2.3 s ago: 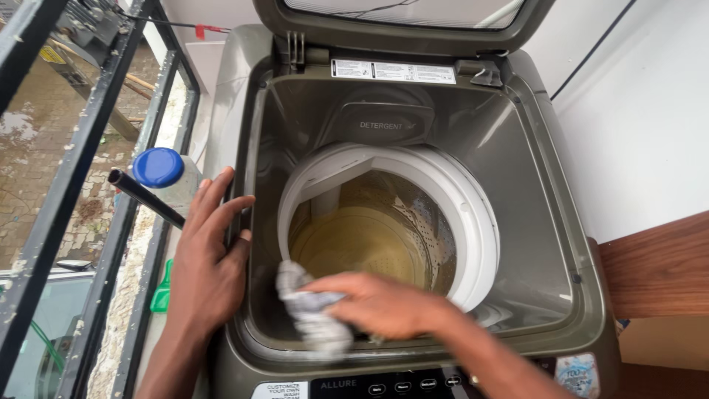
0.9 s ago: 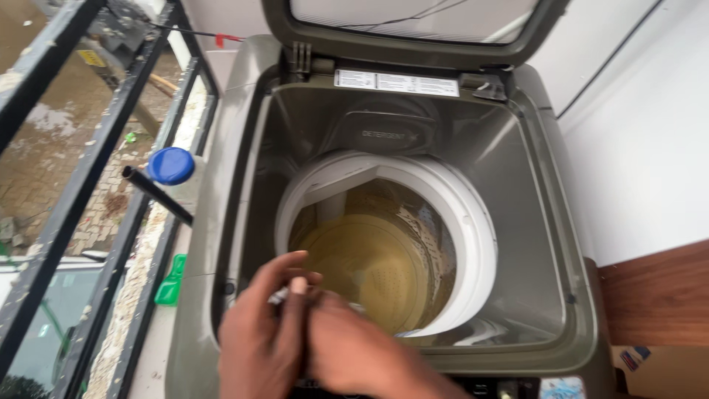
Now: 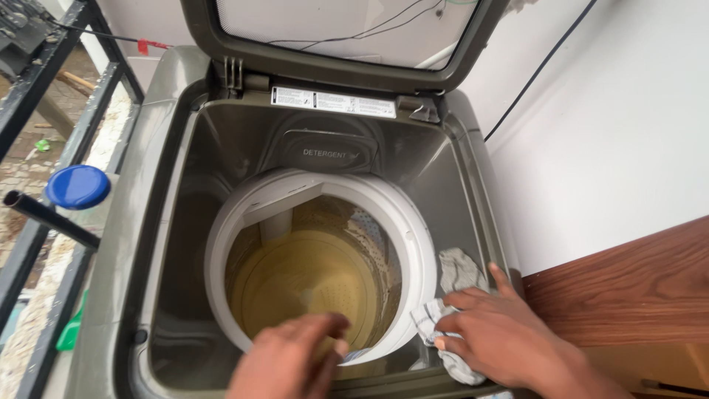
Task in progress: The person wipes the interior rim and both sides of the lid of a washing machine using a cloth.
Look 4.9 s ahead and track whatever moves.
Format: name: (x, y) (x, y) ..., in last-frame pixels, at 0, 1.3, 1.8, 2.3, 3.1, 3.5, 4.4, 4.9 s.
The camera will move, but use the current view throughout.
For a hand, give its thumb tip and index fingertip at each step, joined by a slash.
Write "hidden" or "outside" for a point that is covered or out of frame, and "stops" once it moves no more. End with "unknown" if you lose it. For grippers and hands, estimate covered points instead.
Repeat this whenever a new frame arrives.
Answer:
grey and white checked cloth: (452, 305) (411, 151) (283, 137) (415, 157) (430, 289) (409, 162) hidden outside
right hand: (438, 341)/(440, 330) (411, 174)/(396, 177) (307, 162)/(271, 170) (430, 187)/(401, 181) (423, 336)/(419, 332) (379, 307)/(380, 305) unknown

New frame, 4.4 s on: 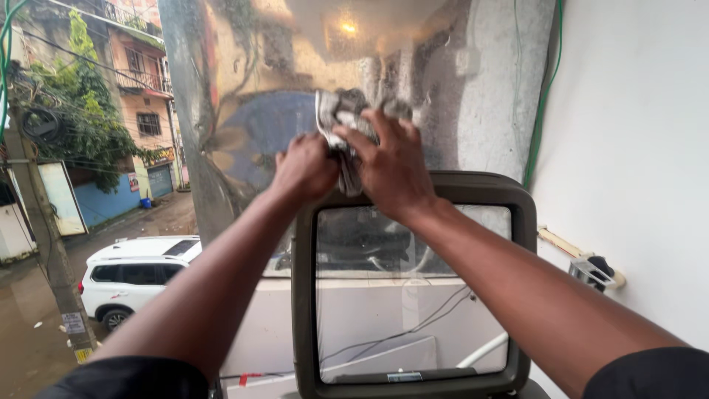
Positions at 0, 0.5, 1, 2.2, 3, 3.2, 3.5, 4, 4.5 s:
grey and white checked cloth: (352, 124) (362, 183) (469, 180) (492, 185) (466, 183) (510, 188) (501, 185) (343, 186) (318, 255)
left hand: (336, 156)/(329, 147) (333, 179)/(331, 173) (326, 176)/(329, 170) (334, 175)/(337, 166) (327, 179)/(327, 170) (327, 177)/(327, 169) (327, 179)/(327, 171) (297, 156)/(320, 184) (281, 203)/(308, 210)
right hand: (353, 151)/(341, 130) (356, 194)/(355, 175) (468, 183)/(475, 168) (498, 179)/(511, 172) (449, 182)/(465, 173) (512, 190)/(525, 190) (489, 185)/(503, 174) (310, 220)/(304, 192) (318, 291)/(293, 277)

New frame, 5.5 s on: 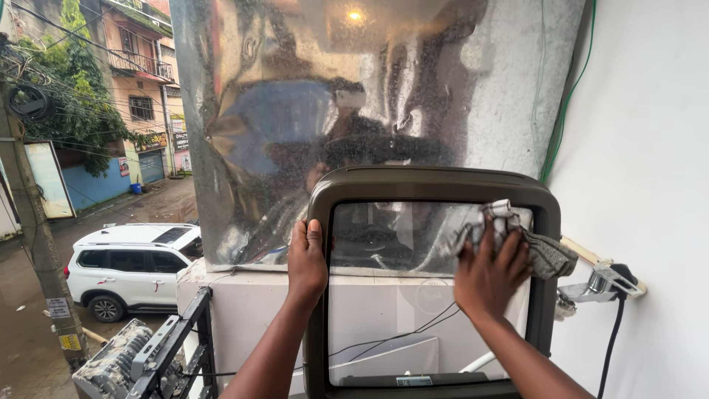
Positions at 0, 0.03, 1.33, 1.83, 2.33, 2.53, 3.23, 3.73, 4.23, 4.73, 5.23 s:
grey and white checked cloth: (510, 238) (503, 239) (371, 283) (502, 289) (375, 311) (440, 286) (468, 317) (388, 302) (364, 312) (420, 226) (498, 258)
left hand: (314, 220)/(323, 231) (314, 220)/(323, 231) (309, 221)/(320, 227) (310, 221)/(321, 230) (312, 228)/(318, 235) (311, 237)/(314, 241) (317, 318)/(311, 306) (316, 324)/(311, 309) (316, 324)/(307, 310) (315, 322)/(309, 306) (315, 320)/(309, 304)
right hand: (462, 244)/(485, 217) (455, 241)/(479, 214) (344, 322)/(335, 284) (450, 286)/(485, 264) (355, 353)/(345, 313) (402, 326)/(406, 283) (427, 325)/(452, 296) (358, 348)/(343, 311) (367, 353)/(348, 333) (399, 265)/(394, 227) (458, 274)/(479, 242)

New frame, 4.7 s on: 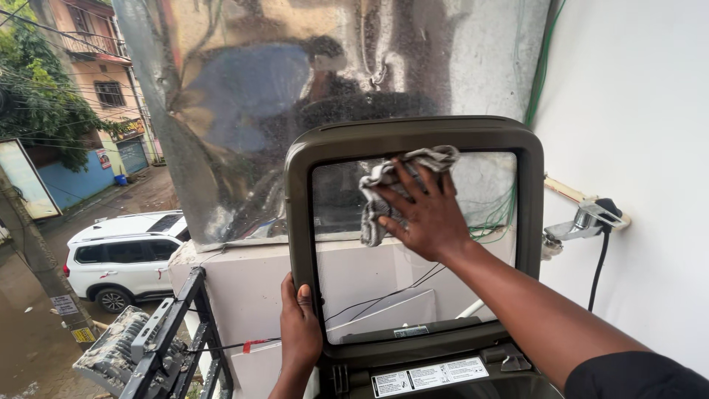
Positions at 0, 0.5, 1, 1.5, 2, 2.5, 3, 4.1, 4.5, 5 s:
grey and white checked cloth: (401, 181) (479, 206) (486, 302) (359, 266) (462, 294) (420, 320) (312, 134) (318, 204) (328, 308) (331, 220)
left hand: (303, 284)/(297, 270) (303, 282)/(296, 268) (304, 282)/(292, 269) (304, 286)/(296, 271) (304, 284)/(296, 273) (302, 285)/(297, 271) (306, 293)/(302, 280) (293, 283)/(301, 272) (255, 296)/(288, 290) (258, 202)/(294, 207)
right hand: (382, 221)/(375, 184) (441, 226)/(460, 193) (449, 308)/(473, 279) (332, 300)/(327, 263) (431, 322)/(434, 285) (392, 344)/(390, 308) (298, 170)/(296, 136) (286, 246)/(272, 210) (342, 331)/(300, 315) (342, 261)/(300, 224)

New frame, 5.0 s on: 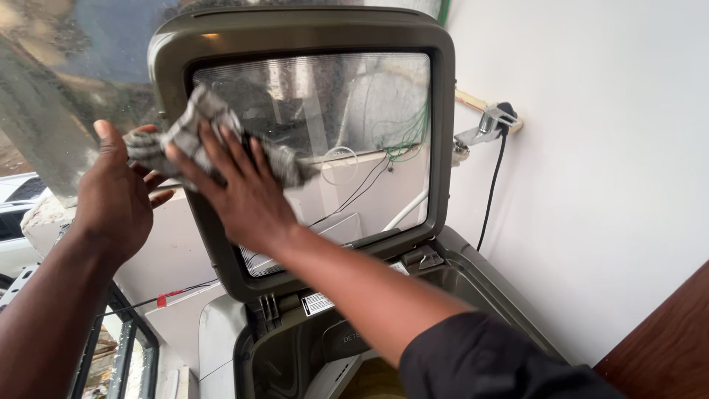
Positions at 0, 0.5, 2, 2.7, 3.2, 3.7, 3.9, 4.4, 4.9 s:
grey and white checked cloth: (216, 144) (266, 266) (333, 270) (320, 266) (390, 229) (426, 27) (441, 52) (444, 177) (440, 48)
left hand: (105, 128)/(168, 135) (194, 184)/(203, 195) (194, 190)/(204, 202) (192, 190)/(204, 198) (191, 188)/(184, 194) (332, 31)/outside (336, 53)/(312, 7) (331, 50)/outside (332, 49)/outside
right hand: (242, 190)/(174, 151) (266, 303)/(223, 295) (338, 290)/(307, 274) (323, 286)/(295, 269) (402, 240)/(377, 223) (426, 35)/outside (441, 74)/(445, 39) (447, 201)/(426, 184) (430, 85)/(437, 39)

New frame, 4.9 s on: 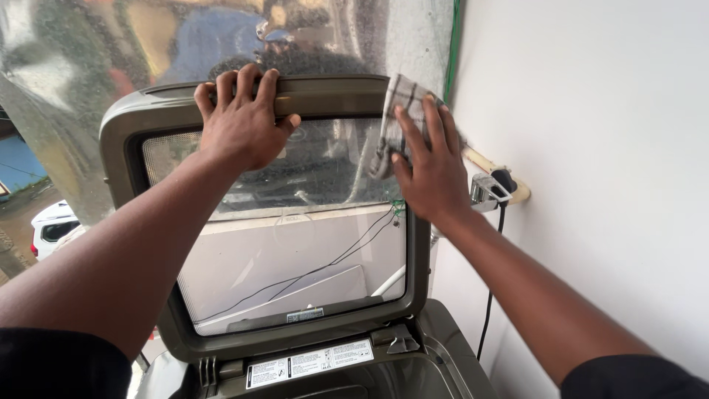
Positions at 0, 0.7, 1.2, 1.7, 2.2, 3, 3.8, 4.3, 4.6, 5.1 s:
grey and white checked cloth: (408, 120) (414, 299) (395, 111) (295, 101) (183, 87) (362, 106) (396, 186) (208, 113) (121, 172) (208, 333)
left hand: (296, 119)/(270, 70) (294, 121)/(273, 73) (200, 105)/(200, 98) (199, 99)/(172, 84) (118, 85)/(152, 100) (139, 111)/(146, 107) (118, 119)/(126, 104) (132, 248)/(161, 236) (135, 296)/(180, 293) (111, 205)/(126, 194)
right hand: (401, 157)/(401, 112) (430, 332)/(405, 312) (411, 117)/(414, 91) (260, 134)/(243, 105) (150, 141)/(130, 117) (348, 122)/(349, 98) (406, 212)/(392, 183) (180, 149)/(153, 127) (107, 234)/(90, 226) (185, 381)/(180, 377)

